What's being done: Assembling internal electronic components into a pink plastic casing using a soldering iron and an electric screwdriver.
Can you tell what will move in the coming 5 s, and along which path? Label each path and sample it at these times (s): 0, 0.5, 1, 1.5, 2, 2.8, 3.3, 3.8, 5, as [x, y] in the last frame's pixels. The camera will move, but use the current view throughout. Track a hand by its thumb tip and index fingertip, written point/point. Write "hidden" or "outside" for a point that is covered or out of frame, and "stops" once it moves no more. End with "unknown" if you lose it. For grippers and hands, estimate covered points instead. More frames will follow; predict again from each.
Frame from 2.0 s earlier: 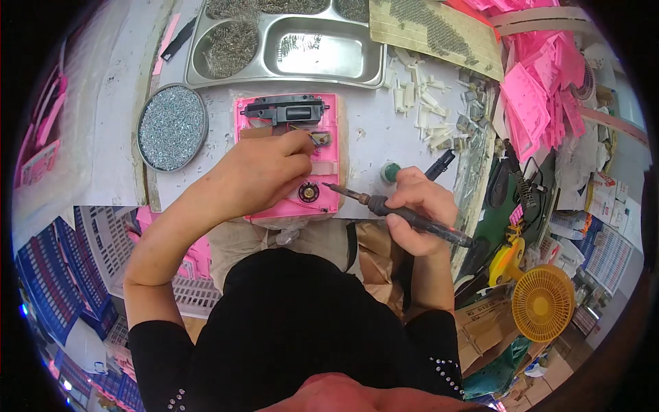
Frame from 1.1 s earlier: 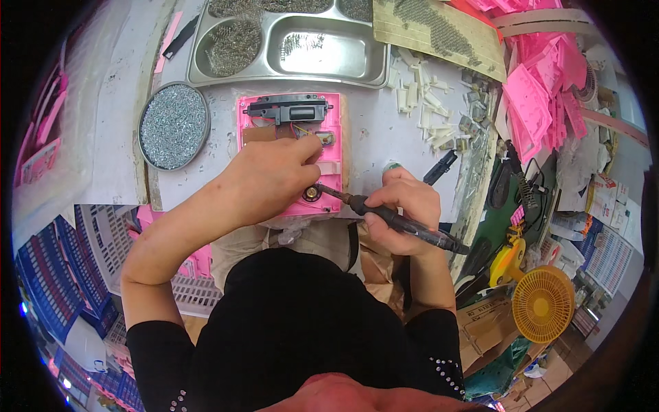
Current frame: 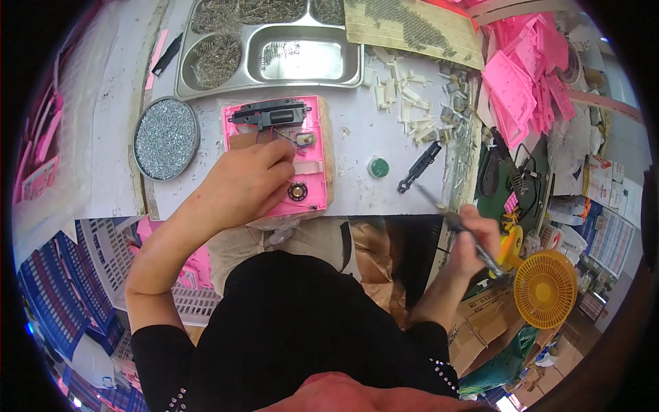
soldering iron: [459, 228] [546, 273] [526, 203] stops
left hand: [282, 187]/[283, 177] [273, 189]/[288, 178] [266, 207]/[283, 185] [283, 204]/[291, 176] [291, 177]/[300, 138] [299, 173]/[305, 139] [300, 176]/[310, 142] [297, 173]/[308, 141] [274, 171]/[285, 147]
right hand: [460, 234]/[467, 223] [527, 260]/[530, 260] [515, 214]/[510, 203] [348, 159]/[350, 152] [312, 143]/[326, 141] [321, 139]/[326, 140] [320, 141]/[326, 142] [326, 146]/[328, 141] [310, 147]/[307, 133]

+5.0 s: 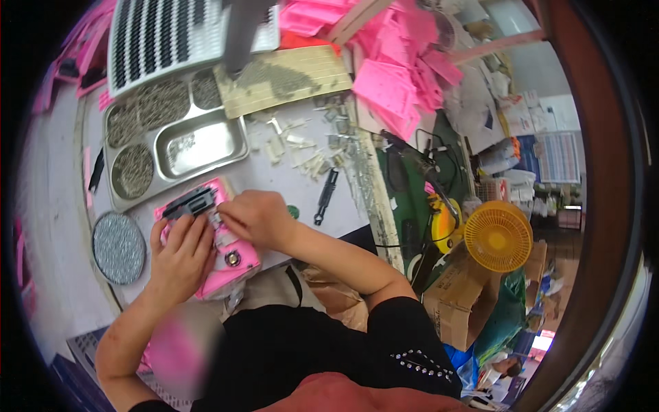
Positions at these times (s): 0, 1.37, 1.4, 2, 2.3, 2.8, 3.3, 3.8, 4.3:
pink plastic back cover: hidden [153, 201] [150, 208] [212, 201] [273, 167] [207, 240] [200, 243] [201, 242] [195, 251]
left hand: [208, 250]/[208, 227] [158, 234]/[161, 207] [152, 233]/[153, 206] [201, 255]/[194, 221] [234, 289]/[225, 258] [193, 264]/[165, 230] [188, 266]/[166, 242] [192, 267]/[170, 244] [140, 255]/[132, 248]
right hand: [228, 219]/[222, 209] [254, 213]/[260, 172] [262, 199]/[270, 151] [281, 184]/[278, 148] [318, 186]/[313, 164] [246, 241]/[242, 210] [235, 239]/[228, 215] [245, 243]/[235, 221] [247, 236]/[235, 216]

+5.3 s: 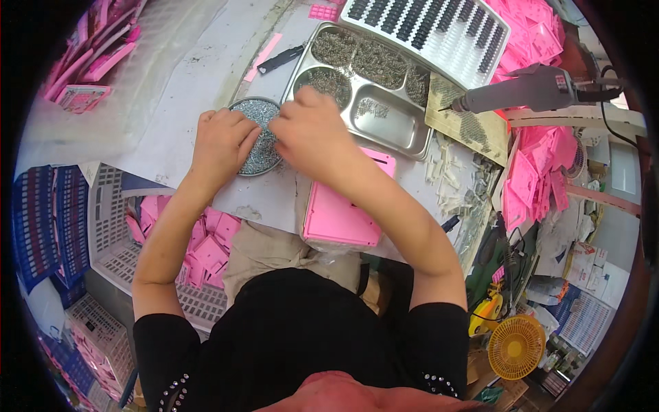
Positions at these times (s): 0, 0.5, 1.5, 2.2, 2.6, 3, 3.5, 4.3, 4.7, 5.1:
gray electric screwdriver: [520, 93] [520, 93] [520, 93] [520, 93] [520, 93] [520, 93] [520, 93] [520, 93] [458, 83] [478, 237]
left hand: [255, 132]/[252, 130] [240, 136]/[235, 140] [266, 137]/[256, 131] [249, 143]/[238, 151] [236, 159]/[231, 164] [354, 149]/[351, 145] [376, 151]/[368, 145] [256, 136]/[253, 132] [249, 125]/[241, 129] [299, 191]/[300, 188]
right hand: [284, 138]/[281, 129] [271, 112]/[276, 110] [382, 200]/[382, 192] [375, 203]/[376, 190] [271, 132]/[269, 129] [407, 146]/[410, 140] [375, 227]/[379, 221] [417, 202]/[424, 193] [518, 58]/[485, 16] [404, 225]/[417, 202]

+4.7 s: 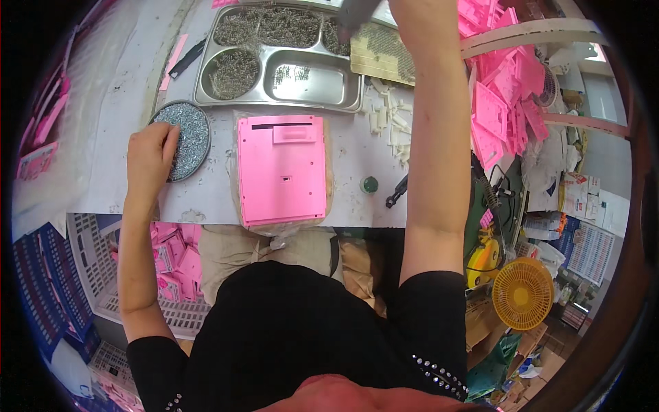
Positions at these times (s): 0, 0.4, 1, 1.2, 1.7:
gray electric screwdriver: [358, 12] [427, 180] [457, 212] [464, 211] [473, 210]
left hand: [173, 132]/[168, 139] [228, 182]/[226, 178] [310, 208]/[300, 208] [303, 202]/[297, 203] [298, 207]/[307, 198]
right hand: outside [326, 188]/[338, 156] [405, 226]/[402, 181] [414, 218]/[410, 175] [417, 214]/[414, 177]

